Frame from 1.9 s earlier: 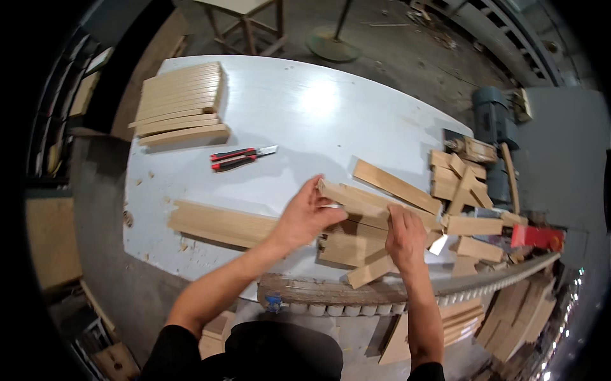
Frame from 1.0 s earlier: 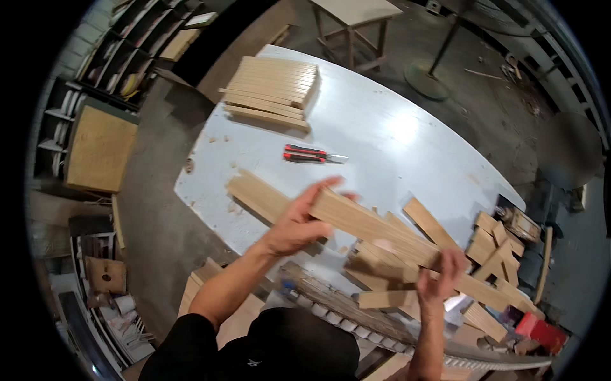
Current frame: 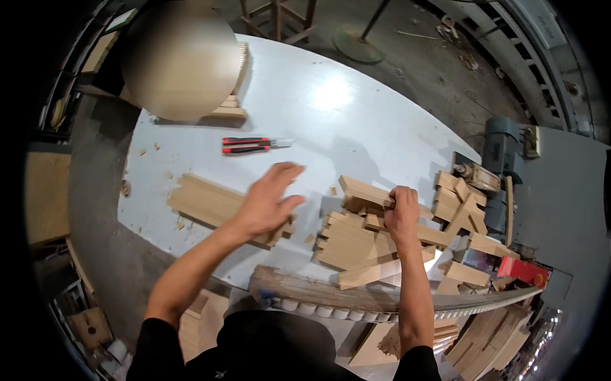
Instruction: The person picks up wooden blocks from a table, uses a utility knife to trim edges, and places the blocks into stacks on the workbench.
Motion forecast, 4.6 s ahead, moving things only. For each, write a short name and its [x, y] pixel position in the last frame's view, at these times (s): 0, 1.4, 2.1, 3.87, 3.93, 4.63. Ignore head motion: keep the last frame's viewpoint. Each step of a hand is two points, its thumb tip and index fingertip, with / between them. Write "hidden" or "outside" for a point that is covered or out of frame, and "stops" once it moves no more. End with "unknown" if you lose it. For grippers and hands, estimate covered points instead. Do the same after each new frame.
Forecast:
wooden block with loose edge banding: [420, 232] [374, 267] [353, 335] [302, 127] stops
pile of wooden blocks: [461, 205] [461, 205] [461, 205] [442, 204] [449, 203] [408, 198]
left hand: [298, 198]/[301, 171] [326, 241]/[356, 216] [355, 306]/[351, 306] [416, 219]/[428, 182] [432, 221]/[448, 182] [372, 201]/[400, 160]
right hand: [393, 210]/[393, 194] [372, 285]/[399, 268] [345, 360]/[353, 347] [474, 202]/[478, 200] [469, 203]/[478, 200] [501, 219]/[510, 219]

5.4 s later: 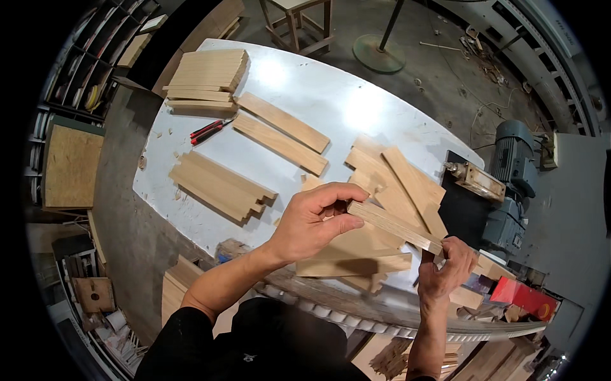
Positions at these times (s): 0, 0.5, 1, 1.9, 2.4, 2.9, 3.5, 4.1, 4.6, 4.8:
red and black utility knife: [210, 130] [210, 130] [210, 130] [210, 130] [210, 130] [210, 130] [210, 130] [196, 147] [127, 134] [127, 134]
wooden block with loose edge banding: [284, 122] [284, 122] [284, 122] [284, 122] [284, 122] [284, 122] [306, 123] [257, 147] [197, 150] [184, 150]
wooden block: [395, 227] [275, 218] [183, 122] [196, 108] stops
wooden block: [280, 145] [280, 145] [280, 145] [240, 149] [200, 152] [181, 131] [200, 114] stops
left hand: [356, 224]/[363, 197] [231, 212]/[234, 188] [159, 122]/[162, 115] [198, 152]/[203, 132] [182, 160]/[186, 144] [163, 138]/[165, 126] [180, 123]/[173, 113] [187, 153]/[194, 142] [174, 152]/[174, 131] [157, 136]/[164, 131]
right hand: [435, 243]/[446, 242] [334, 243]/[324, 241] [215, 131]/[213, 120] [245, 163]/[243, 141] [230, 167]/[211, 150] [232, 141]/[226, 125] [305, 139]/[316, 116] [253, 168]/[270, 149] [207, 169]/[224, 155] [195, 169]/[215, 155]

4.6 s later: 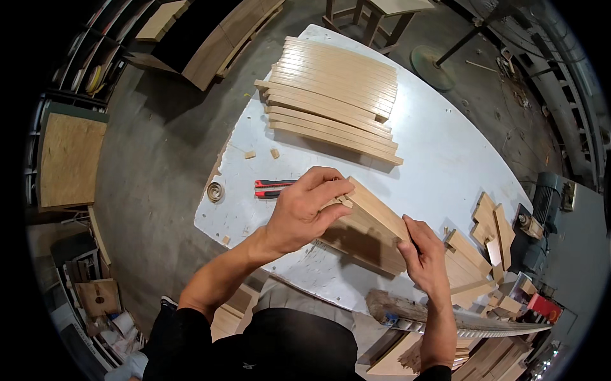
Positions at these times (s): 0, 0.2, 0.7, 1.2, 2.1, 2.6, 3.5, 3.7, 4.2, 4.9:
red and black utility knife: [273, 189] [273, 189] [273, 189] [294, 185] [312, 263] [265, 221] [255, 209] stops
wooden block with loose edge banding: [380, 213] [367, 214] [361, 211] [373, 223] [379, 234] [367, 242] [365, 231] [376, 199] [367, 205] hidden
stack of wooden blocks: [358, 243] [358, 243] [358, 243] [358, 243] [358, 243] [358, 243] [358, 243] [358, 243] [358, 243] [391, 253]
left hand: [342, 212]/[348, 185] [319, 189]/[327, 180] [309, 180]/[320, 175] [275, 204]/[276, 178] [306, 287]/[301, 264] [264, 243]/[258, 224] [356, 210]/[362, 192] [342, 178]/[341, 174] [306, 193]/[312, 169] [333, 243]/[370, 210]
right hand: [401, 241]/[407, 219] [394, 244]/[401, 220] [390, 239]/[393, 219] [374, 256]/[390, 226] [396, 259]/[408, 236] [372, 270]/[387, 240] [382, 269]/[389, 236] [403, 224]/[409, 217] [408, 228]/[417, 223] [395, 233]/[405, 234]

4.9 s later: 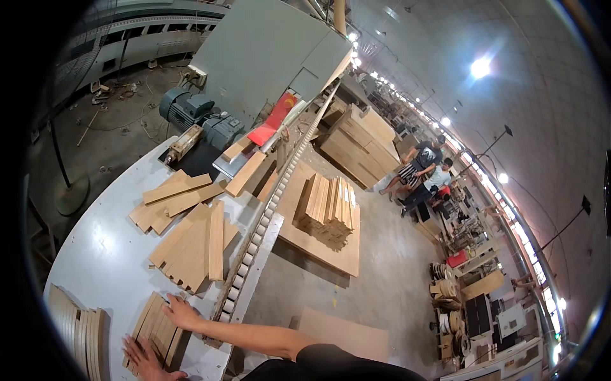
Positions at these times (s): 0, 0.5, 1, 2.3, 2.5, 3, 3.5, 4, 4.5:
stack of wooden blocks: [158, 333] [146, 335] [150, 321] [147, 347] stops
wooden block: [217, 240] [217, 240] [217, 240] [217, 240] [212, 240] [195, 262] [204, 270] [197, 302] [227, 310]
left hand: [172, 368]/[137, 338] [163, 364]/[131, 330] [186, 368]/[132, 332] [171, 361]/[136, 330] [183, 345]/[152, 322] [190, 290]/[171, 284] [202, 296]/[192, 295] [202, 332]/[184, 322] unknown
right hand: [162, 308]/[166, 294] [154, 324]/[155, 302] [184, 340]/[151, 282] [232, 246]/[216, 230] [227, 239]/[207, 231] [222, 247]/[204, 237] [222, 263]/[212, 259] [219, 309]/[193, 296] [237, 323]/[228, 299]

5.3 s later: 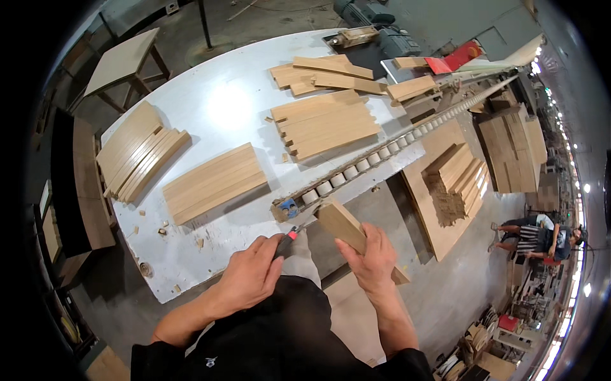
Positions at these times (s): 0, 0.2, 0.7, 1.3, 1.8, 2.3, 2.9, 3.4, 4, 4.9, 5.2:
red and black utility knife: [290, 237] [278, 236] [221, 250] [182, 255] stops
wooden block: [355, 236] [346, 230] [250, 180] [257, 179] [323, 237] [305, 227] [239, 207] [157, 181] [228, 215] hidden hidden
left hand: [281, 263]/[281, 238] [275, 262]/[273, 237] [240, 253]/[235, 248] [207, 220]/[186, 205] [306, 206]/[315, 192] [274, 206]/[276, 191] [251, 220]/[252, 193] [155, 189]/[152, 180] [209, 230]/[211, 218] [263, 183]/[263, 178] [311, 186]/[305, 177]
right hand: [337, 243]/[361, 224] [335, 237]/[352, 218] [270, 202]/[267, 175] [258, 194]/[261, 183] [315, 243]/[314, 232] [325, 258]/[317, 238] [290, 220]/[279, 198] [278, 192]/[273, 177] [281, 200]/[282, 190] [429, 270]/[432, 266] [426, 264]/[432, 254]

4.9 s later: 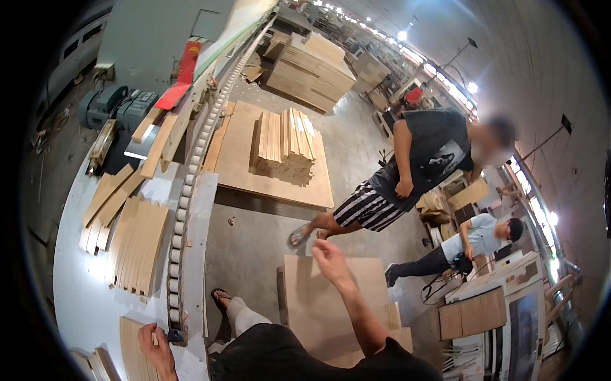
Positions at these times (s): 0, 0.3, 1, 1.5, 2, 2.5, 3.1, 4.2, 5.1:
left hand: [156, 331]/[153, 327] [174, 302]/[167, 297] [179, 273]/[175, 268] [188, 290]/[188, 290] [149, 300]/[145, 299] [164, 308]/[157, 300] [165, 312]/[153, 297] [157, 302]/[145, 294] [131, 258]/[135, 225]
right hand: [311, 249]/[312, 242] [303, 250]/[301, 236] [219, 255]/[217, 244] [217, 255]/[213, 244] [233, 314]/[221, 305] [242, 301]/[234, 295] [249, 314]/[250, 313] [244, 307]/[238, 297] [350, 231]/[343, 205]

